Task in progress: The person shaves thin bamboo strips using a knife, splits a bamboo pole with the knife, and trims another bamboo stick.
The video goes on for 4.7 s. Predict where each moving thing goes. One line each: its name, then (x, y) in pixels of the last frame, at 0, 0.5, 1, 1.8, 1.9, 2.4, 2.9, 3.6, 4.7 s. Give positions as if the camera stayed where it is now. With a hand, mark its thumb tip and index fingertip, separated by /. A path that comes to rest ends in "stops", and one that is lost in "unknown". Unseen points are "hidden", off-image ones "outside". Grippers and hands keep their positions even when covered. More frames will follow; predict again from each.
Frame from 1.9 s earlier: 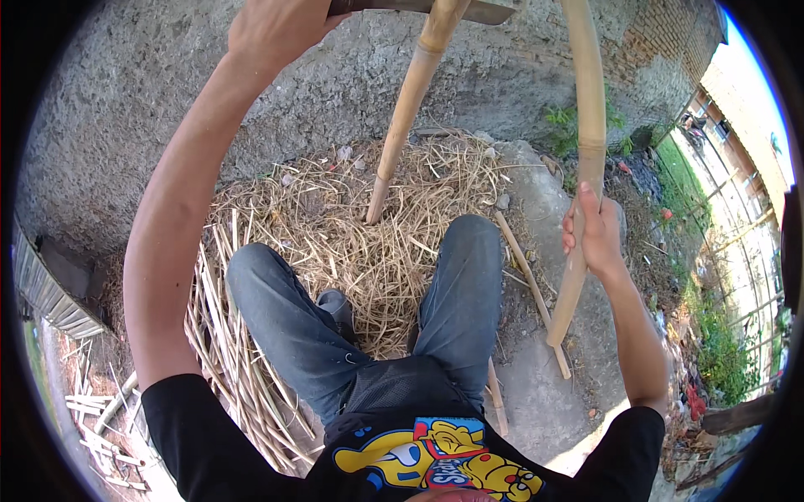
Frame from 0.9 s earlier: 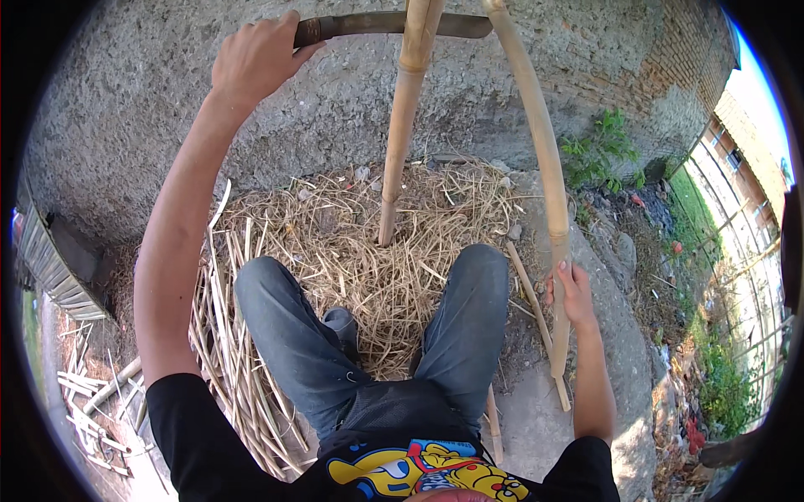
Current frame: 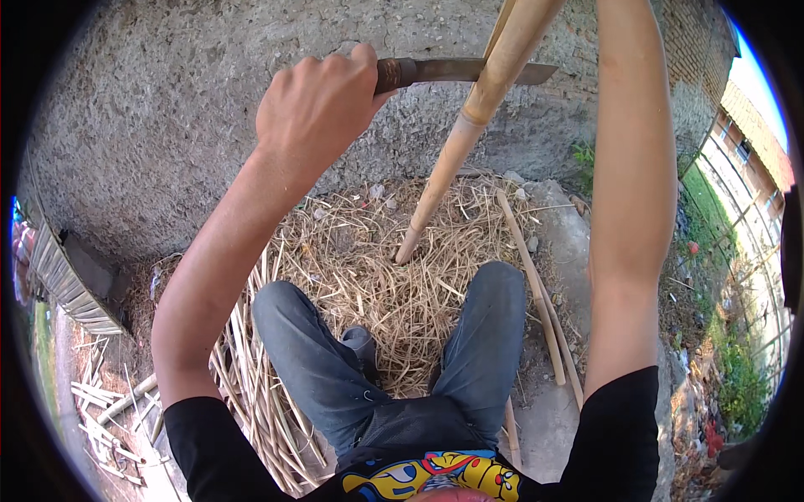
machete with wooden handle: (433, 70) (384, 54) (216, 125) (238, 227) (231, 225) (262, 251) (267, 264) (257, 276) (151, 357)
thick bamboo pole with split end: (465, 132) (422, 122) (301, 160) (382, 183) (370, 188) (393, 208) (397, 221) (402, 229) (473, 191)
left hand: (382, 92)/(342, 81) (317, 78)/(298, 65) (187, 198)/(170, 209) (247, 302)/(239, 316) (254, 298)/(247, 311) (273, 323)/(263, 332) (279, 337)/(269, 344) (259, 346)/(250, 348) (181, 366)/(182, 376)

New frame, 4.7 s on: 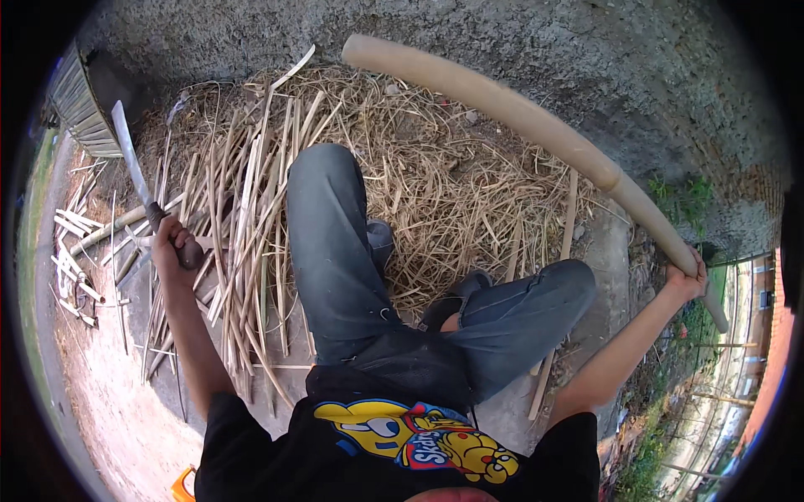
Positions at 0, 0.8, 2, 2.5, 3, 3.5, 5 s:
machete with wooden handle: (142, 188) (199, 200) (501, 266) (495, 238) (448, 215) stops
thick bamboo pole with split end: (603, 173) (559, 247) stops
bundle of thin bamboo strips: hidden (255, 270) (229, 266) (236, 266) (184, 289) (214, 385) outside
left hand: (174, 207)/(171, 220) (230, 239)/(239, 245) (267, 304)/(228, 285) (261, 305)/(243, 301) (206, 378)/(203, 376) (246, 430)/(242, 429) (222, 403)/(217, 406)
right hand: (697, 262)/(695, 258) (617, 317)/(608, 315) (468, 289)/(467, 292) (481, 276)/(488, 284) (512, 237)/(520, 230) (512, 381)/(514, 380) unknown

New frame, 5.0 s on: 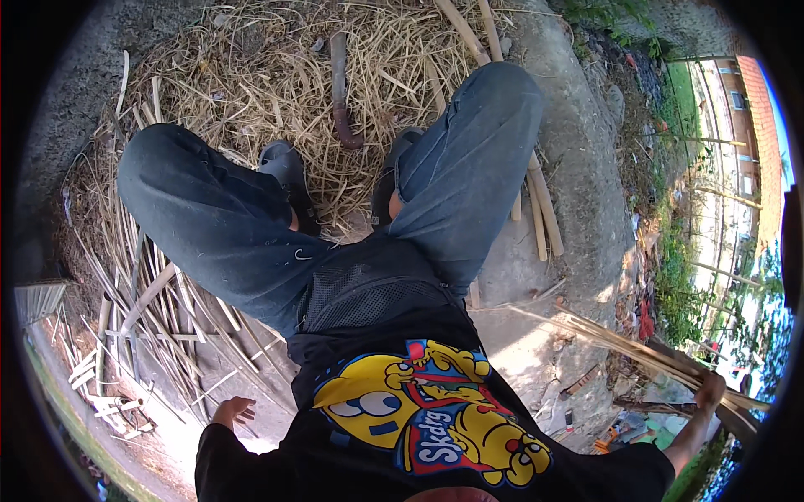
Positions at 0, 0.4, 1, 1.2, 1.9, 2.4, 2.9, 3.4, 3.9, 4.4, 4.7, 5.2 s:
bundle of thin bamboo strips: (653, 360) (701, 287) (542, 189) stops
bundle of thin bamboo strips: hidden hidden (210, 310) (210, 310) (194, 301) (196, 404) (271, 403) (287, 380) (625, 451) (709, 363) (637, 230) (512, 123)
left hand: (260, 400)/(260, 405) (254, 355)/(254, 360) (238, 286)/(211, 286) (232, 284)/(212, 289) (220, 285)/(211, 292) (273, 418)/(269, 425) (279, 400)/(275, 405) (289, 415)/(284, 420) (188, 335)/(188, 342) (201, 298)/(200, 299) (232, 314)/(231, 313) (236, 292)/(232, 279)
right hand: (710, 386)/(715, 370) (679, 328)/(679, 328) (500, 190)/(503, 183) (480, 205)/(484, 197) (465, 218)/(469, 212) (458, 286)/(459, 281) (497, 361)/(497, 353) (513, 393)/(513, 384) (574, 458)/(579, 451) (679, 404)/(679, 408) (605, 257)/(606, 261) (495, 163)/(502, 161)

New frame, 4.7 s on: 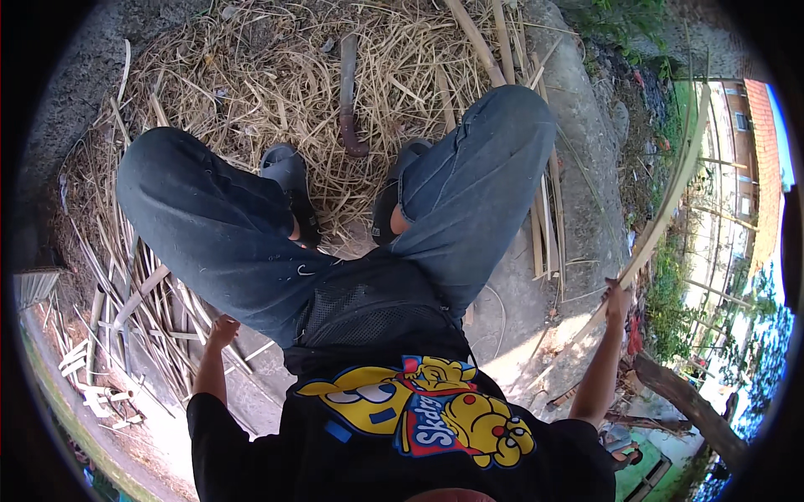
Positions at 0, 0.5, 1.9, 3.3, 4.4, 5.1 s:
bundle of thin bamboo strips: (641, 251) (520, 139) (538, 121) (538, 121) hidden hidden
flat pale bamboo slat: hidden hidden (569, 142) (176, 12) outside outside
left hand: (235, 318)/(234, 316) (240, 297)/(236, 284) (241, 239)/(238, 234) unknown
right hand: (608, 275)/(608, 280) (501, 177)/(509, 175) (527, 216)/(531, 208) (333, 100)/(351, 95) unknown

